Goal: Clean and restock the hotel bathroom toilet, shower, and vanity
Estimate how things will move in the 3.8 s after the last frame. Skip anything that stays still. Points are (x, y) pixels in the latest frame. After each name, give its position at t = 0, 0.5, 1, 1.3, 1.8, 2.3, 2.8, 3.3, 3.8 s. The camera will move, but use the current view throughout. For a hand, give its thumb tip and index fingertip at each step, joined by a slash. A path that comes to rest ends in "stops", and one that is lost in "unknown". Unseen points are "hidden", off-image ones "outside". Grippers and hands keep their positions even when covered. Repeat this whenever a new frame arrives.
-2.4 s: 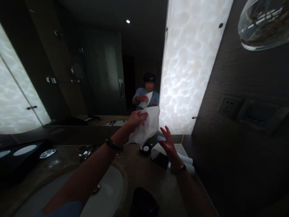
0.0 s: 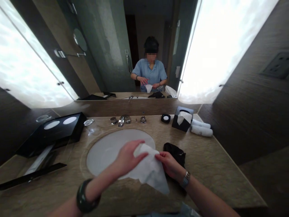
white paper tissue: (149, 168) (186, 157) (246, 108) (189, 105) (182, 110) (185, 110) stops
black cloth: (175, 157) (175, 157) (175, 157) (175, 157) (175, 157) (175, 157) (175, 157) (175, 157) (167, 163)
left hand: (146, 149)/(144, 140) (183, 155)/(183, 159) (189, 115)/(187, 117) (183, 104)/(184, 105) (179, 112)/(182, 108) (179, 107)/(178, 104) (168, 112)/(165, 111) (162, 119)/(163, 116) (146, 131)/(143, 129)
right hand: (155, 157)/(153, 161) (188, 147)/(187, 144) (253, 110)/(257, 111) (192, 110)/(187, 109) (183, 109)/(183, 110) (191, 109)/(190, 106) (199, 124)/(199, 119) (193, 126)/(195, 122) (172, 171)/(168, 155)

